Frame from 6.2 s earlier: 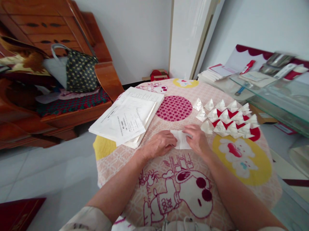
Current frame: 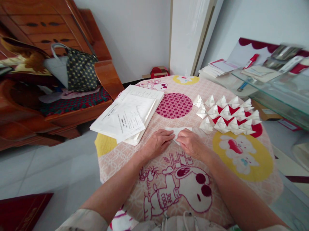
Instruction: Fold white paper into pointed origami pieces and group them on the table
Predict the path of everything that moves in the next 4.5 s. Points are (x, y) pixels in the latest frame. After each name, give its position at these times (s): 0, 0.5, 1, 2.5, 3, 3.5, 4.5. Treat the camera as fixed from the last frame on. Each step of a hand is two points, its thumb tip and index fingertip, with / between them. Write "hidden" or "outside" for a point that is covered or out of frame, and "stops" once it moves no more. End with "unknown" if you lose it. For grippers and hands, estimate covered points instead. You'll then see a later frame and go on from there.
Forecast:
left hand: (171, 141)/(176, 137) (171, 141)/(177, 137) (172, 140)/(176, 136) (176, 144)/(180, 143) (175, 147)/(182, 147) (176, 147)/(182, 145) (176, 149)/(183, 142)
right hand: (181, 142)/(180, 147) (181, 143)/(180, 151) (183, 144)/(179, 150) (186, 145)/(180, 145) (190, 138)/(187, 142) (181, 134)/(180, 138) (183, 131)/(183, 136)

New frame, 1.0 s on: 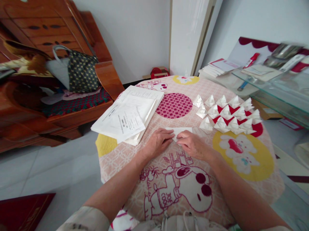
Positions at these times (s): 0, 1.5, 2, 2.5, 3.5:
left hand: (172, 140)/(176, 136) (176, 144)/(180, 143) (176, 147)/(182, 147) (176, 147)/(182, 145) (176, 149)/(183, 141)
right hand: (183, 144)/(179, 150) (186, 144)/(181, 145) (190, 138)/(188, 142) (181, 133)/(180, 137) (183, 131)/(183, 136)

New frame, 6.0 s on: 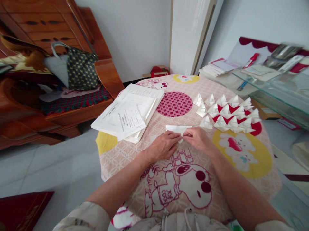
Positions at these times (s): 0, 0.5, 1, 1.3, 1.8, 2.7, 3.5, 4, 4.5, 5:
left hand: (177, 146)/(184, 140) (177, 147)/(183, 140) (177, 147)/(183, 142) (176, 147)/(182, 144) (176, 147)/(183, 144) (176, 148)/(183, 143) (178, 148)/(184, 145) (179, 146)/(181, 146) (178, 147)/(179, 135) (178, 147)/(183, 138)
right hand: (185, 137)/(184, 140) (187, 136)/(186, 137) (191, 130)/(189, 130) (192, 129)/(189, 131) (184, 129)/(180, 126) (187, 128)/(185, 132) (180, 133)/(180, 139) (180, 136)/(178, 140) (186, 137)/(185, 142) (182, 130)/(181, 132)

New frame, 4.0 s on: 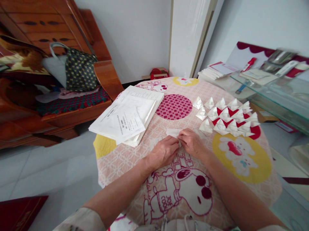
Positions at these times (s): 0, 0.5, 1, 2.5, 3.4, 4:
white origami paper: (176, 135) (180, 136) (177, 133) (179, 136) (180, 139) (183, 135)
left hand: (179, 150)/(181, 149) (178, 151)/(179, 138) (178, 150)/(182, 141) (174, 133)/(174, 128) (178, 138)/(174, 140) (169, 136)/(166, 137)
right hand: (180, 139)/(178, 144) (186, 140)/(185, 145) (182, 133)/(180, 134) (186, 135)/(185, 136) (183, 136)/(183, 136) (189, 131)/(191, 133)

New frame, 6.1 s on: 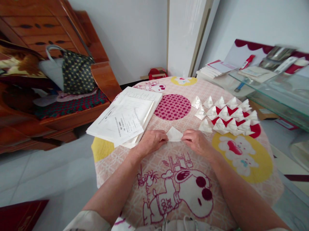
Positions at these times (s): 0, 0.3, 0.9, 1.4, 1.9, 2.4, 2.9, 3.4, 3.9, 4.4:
left hand: (165, 141)/(167, 144) (166, 138)/(167, 140) (166, 136)/(164, 139) (166, 136)/(164, 139) (165, 136)/(163, 138) (165, 136)/(163, 138) (165, 136)/(169, 134) (172, 142)/(177, 141) (169, 141)/(174, 143) (168, 141)/(175, 144)

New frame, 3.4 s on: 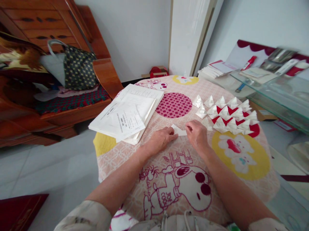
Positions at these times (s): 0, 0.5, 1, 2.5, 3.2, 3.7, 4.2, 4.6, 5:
white origami paper: (178, 131) (174, 129) (177, 131) (175, 129) (173, 141) (175, 148) (172, 151) (173, 146) (174, 152)
left hand: (173, 139)/(177, 138) (169, 138)/(175, 141) (168, 138)/(175, 141) (168, 133)/(168, 133) (166, 141)/(163, 139) (168, 144)/(167, 142) (166, 147)/(166, 142) (164, 138)/(167, 132) (174, 148)/(173, 135)
right hand: (186, 128)/(183, 129) (179, 135)/(176, 134) (185, 131)/(182, 132) (188, 132)/(187, 132) (181, 150)/(179, 151) (181, 149)/(177, 152) (178, 156)/(174, 148) (181, 153)/(180, 147) (182, 151)/(180, 151)

